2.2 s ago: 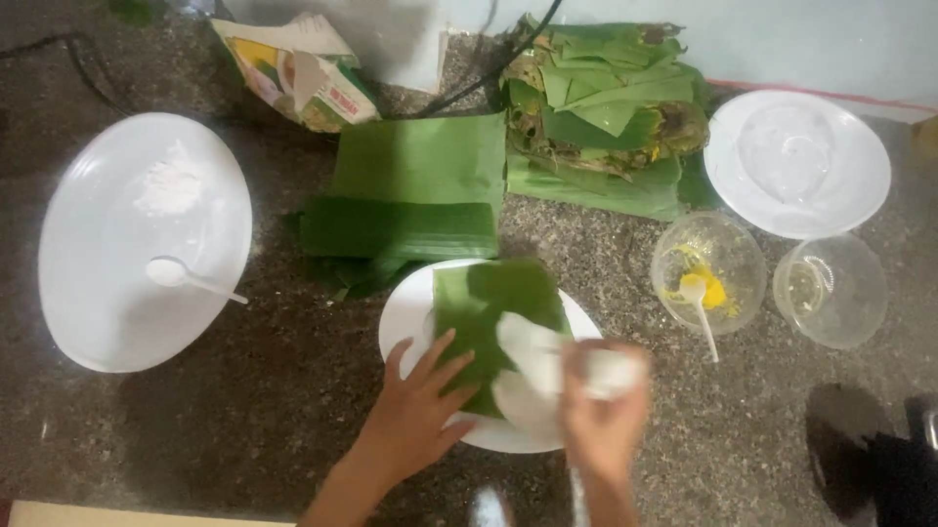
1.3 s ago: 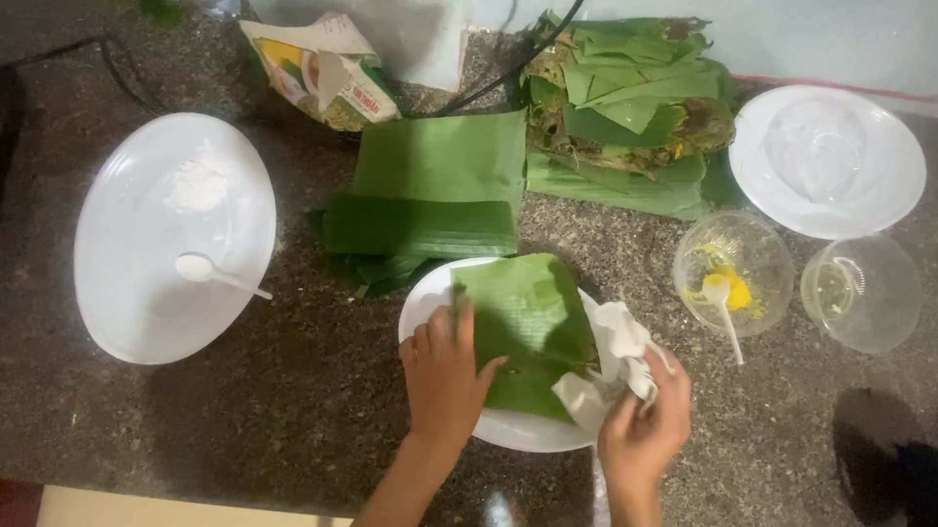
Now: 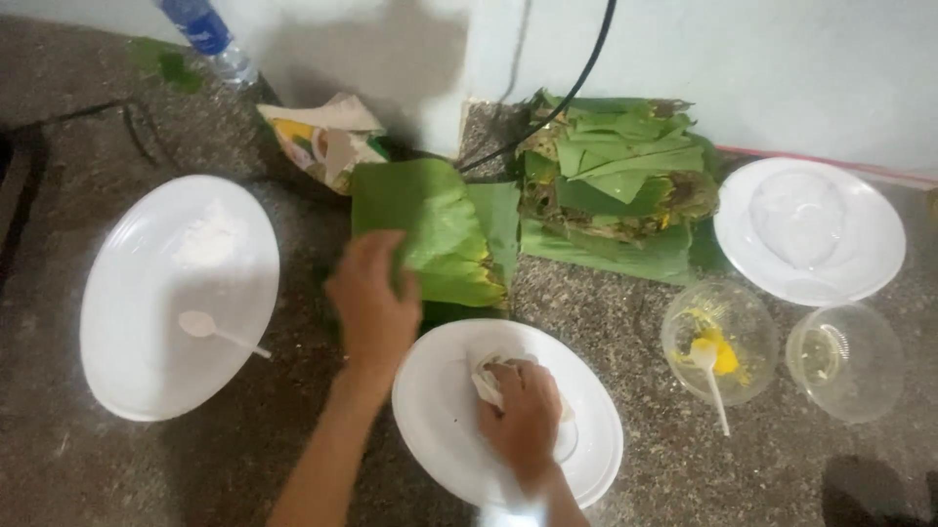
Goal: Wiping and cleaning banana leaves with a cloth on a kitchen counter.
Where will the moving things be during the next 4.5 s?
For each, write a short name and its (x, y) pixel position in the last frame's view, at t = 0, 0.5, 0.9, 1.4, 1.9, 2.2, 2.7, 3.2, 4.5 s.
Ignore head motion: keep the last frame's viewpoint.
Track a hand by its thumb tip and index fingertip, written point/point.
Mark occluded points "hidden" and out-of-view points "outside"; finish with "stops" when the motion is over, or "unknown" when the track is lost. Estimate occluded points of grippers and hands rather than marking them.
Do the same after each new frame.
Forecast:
white cloth: (501, 379) (499, 381) (502, 380) (500, 381) (497, 380) (496, 380) (499, 382) (497, 378) (631, 489)
wide banana leaf strip: hidden hidden hidden hidden hidden hidden hidden (610, 231) (534, 444)
narrow banana leaf strip: hidden hidden hidden hidden (661, 71) outside (648, 139) (616, 181) (523, 377)
left hand: (410, 269)/(401, 234) (563, 206)/(578, 194) (558, 218)/(578, 199) (601, 173)/(609, 163) (611, 121)/(602, 127) (649, 78)/(642, 88) (627, 159)/(594, 106) (549, 223)/(563, 187) (478, 415)/(474, 420)
right hand: (485, 393)/(492, 369) (490, 391)/(492, 369) (489, 389)/(496, 372) (485, 395)/(493, 371) (481, 393)/(492, 371) (482, 395)/(492, 373) (485, 392)/(493, 371) (484, 390)/(493, 369) (663, 480)/(674, 451)

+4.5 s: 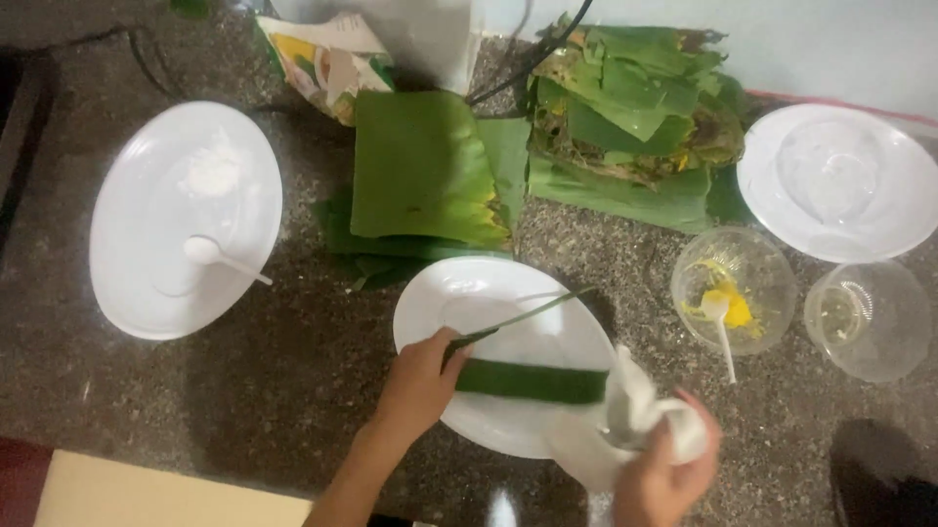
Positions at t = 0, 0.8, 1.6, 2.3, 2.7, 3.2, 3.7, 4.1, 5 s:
white cloth: (623, 427) (596, 356) (514, 370) (460, 323) (562, 336) (459, 316) (649, 382) (655, 452) (549, 438)
wide banana leaf strip: (528, 382) (506, 358) (533, 352) (540, 357) (514, 340) (538, 339) (531, 342) (548, 336) (449, 334)
narrow banana leaf strip: (520, 316) (512, 325) (548, 334) (562, 393) (507, 373) (560, 395) (537, 385) (542, 384) (603, 364)
left hand: (472, 350)/(468, 358) (456, 356)/(449, 343) (439, 382)/(464, 360) (463, 412)/(471, 355) (472, 400)/(471, 345) (470, 405)/(460, 368) (494, 367)/(478, 346) (544, 349)/(539, 338) (445, 330)/(438, 310)
right hand: (657, 419)/(671, 392) (613, 419)/(591, 361) (518, 400)/(529, 351) (471, 380)/(458, 341) (559, 379)/(548, 341) (497, 378)/(462, 318) (666, 398)/(670, 377) (686, 465)/(700, 434) (542, 410)/(551, 384)

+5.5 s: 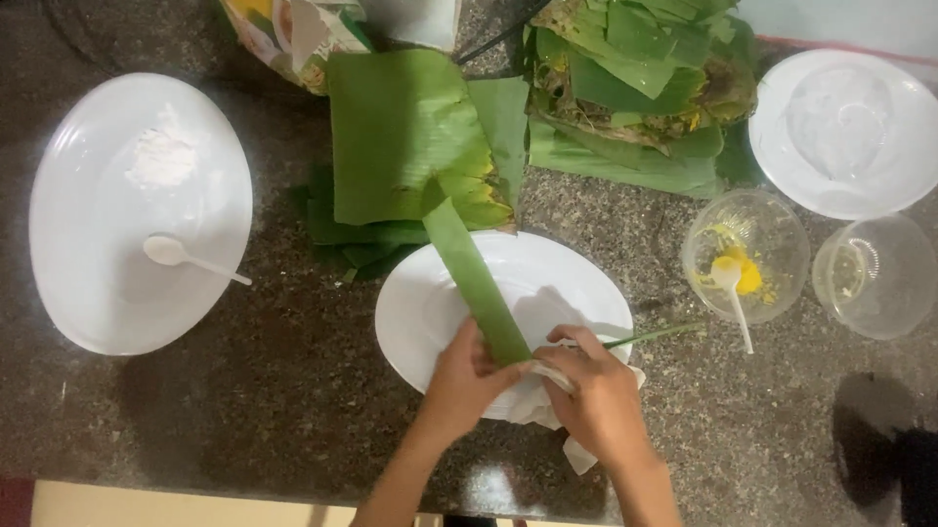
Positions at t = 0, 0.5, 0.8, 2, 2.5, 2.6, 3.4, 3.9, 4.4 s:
white cloth: (554, 398) (603, 371) (654, 354) (633, 417) (506, 330) (501, 331) (496, 327) (628, 399) (640, 437)
wide banana leaf strip: (475, 278) (433, 275) (429, 282) (476, 323) (497, 334) (495, 335) (495, 335) (502, 340) (517, 359)
narrow banana leaf strip: (638, 337) (645, 294) (650, 264) stops
empty white oval plate: (504, 325) (504, 325) (508, 293) (532, 353) stops
left hand: (528, 359)/(510, 320) (483, 352)/(475, 330) (495, 336)/(504, 333) (475, 378)/(476, 343) (481, 390)/(484, 343) (481, 392)/(484, 346) (464, 401)/(474, 355) (514, 362)/(517, 327) (527, 354)/(555, 347)
right hand: (543, 374)/(535, 360) (615, 335)/(610, 316) (668, 332)/(681, 295) (644, 387)/(638, 399) (482, 374)/(484, 326) (477, 372)/(478, 329) (515, 370)/(494, 326) (668, 423)/(671, 377) (678, 459)/(678, 414)

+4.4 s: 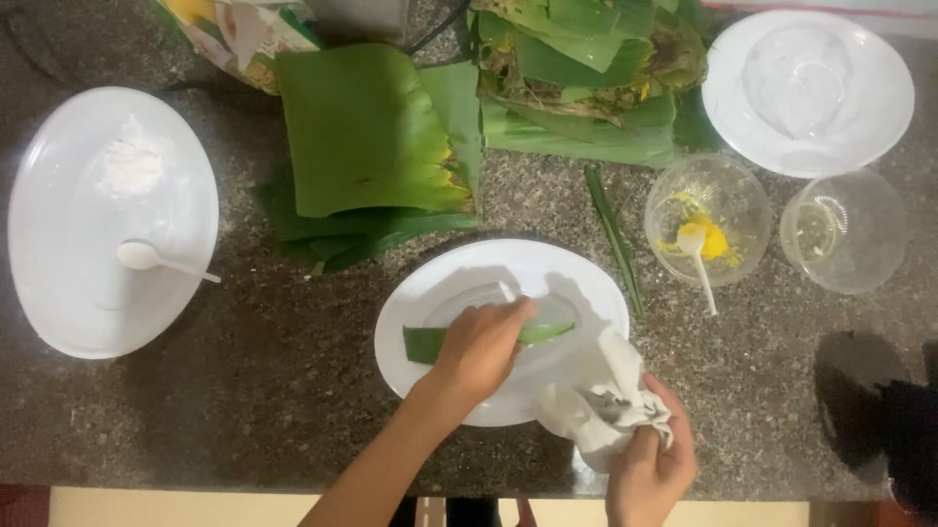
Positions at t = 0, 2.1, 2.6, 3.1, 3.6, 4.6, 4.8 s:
white cloth: (610, 407) (577, 312) (540, 314) (557, 318) (641, 363) (488, 319) (488, 315)
wide banana leaf strip: (487, 340) (487, 311) (472, 315) (480, 315) (497, 324) (506, 321) (507, 314)
left hand: (497, 334)/(524, 326) (452, 377)/(468, 330) (460, 385)/(465, 332) (450, 384)/(463, 330) (494, 346)/(504, 318) (445, 328)/(444, 314) (441, 325)/(452, 336)
right hand: (646, 425)/(645, 381) (576, 332)/(573, 300) (551, 347)/(522, 303) (549, 358)/(545, 302) (676, 392)/(679, 365) (496, 362)/(487, 315) (506, 358)/(467, 304)

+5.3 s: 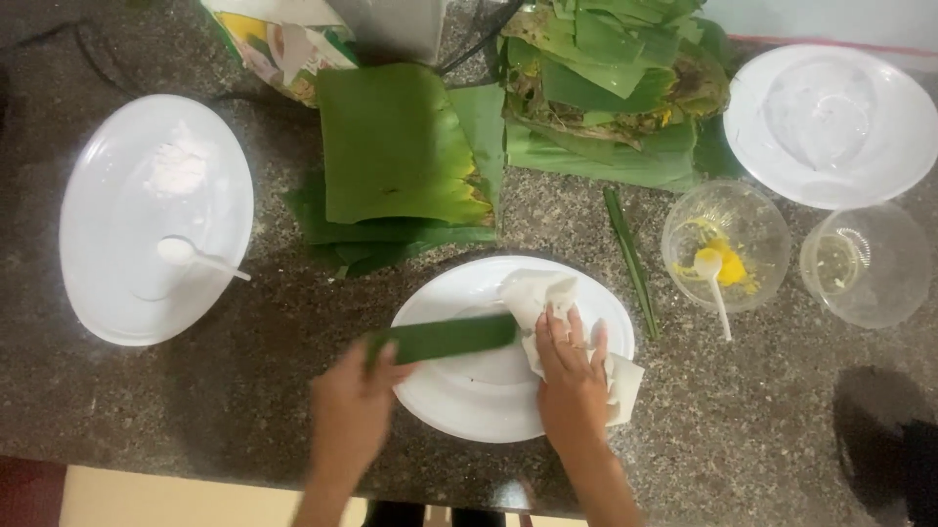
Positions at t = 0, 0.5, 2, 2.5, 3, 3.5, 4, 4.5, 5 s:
wide banana leaf strip: (443, 340) (466, 399) (333, 216) (414, 154) stops
narrow banana leaf strip: (630, 259) (630, 259) (630, 259) (630, 250) (567, 285) (516, 296) (492, 312) (523, 291) (506, 305)
left hand: (395, 348)/(388, 337) (407, 436)/(445, 420) (345, 198)/(352, 179) (352, 227)/(330, 186) (540, 362)/(538, 332) (506, 330)/(516, 338) (508, 315)/(521, 317) (518, 329)/(528, 316) (495, 298)/(507, 314)
right hand: (562, 373)/(540, 318) (575, 375)/(572, 351) (654, 343)/(649, 332) (645, 307)/(655, 294) (556, 364)/(558, 353) (520, 373)/(525, 359) (515, 375)/(511, 365) (517, 363)/(520, 355) (513, 365)/(509, 379)

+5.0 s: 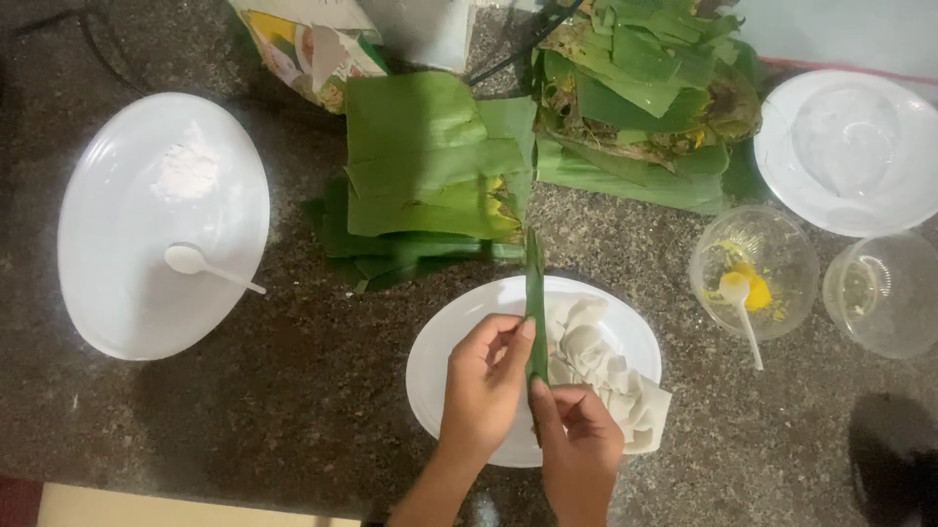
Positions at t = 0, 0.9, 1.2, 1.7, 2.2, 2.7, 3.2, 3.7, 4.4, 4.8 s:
white cloth: (601, 369) (601, 369) (601, 369) (585, 367) (507, 346) (523, 348) (578, 352) (615, 359) (517, 372) (573, 366)
narrow banana leaf strip: (536, 329) (568, 346) (536, 386) (513, 367) (561, 343) (541, 363) (516, 363) (462, 353) (555, 357) (543, 361)
left hand: (529, 325)/(539, 340) (555, 368)/(536, 345) (489, 416)/(488, 391) (457, 394)/(467, 382) (495, 364)/(490, 386) (490, 361)/(484, 346) (465, 361)/(459, 349) (444, 391)/(451, 362) (478, 392)/(495, 382) (478, 394)/(493, 379)
right hand: (538, 389)/(533, 404) (566, 338)/(549, 342) (578, 340)/(560, 351) (610, 394)/(587, 360) (518, 412)/(502, 356) (544, 403)/(528, 362) (587, 399)/(574, 356) (633, 418)/(626, 360) (515, 429)/(498, 367) (582, 420)/(555, 361)

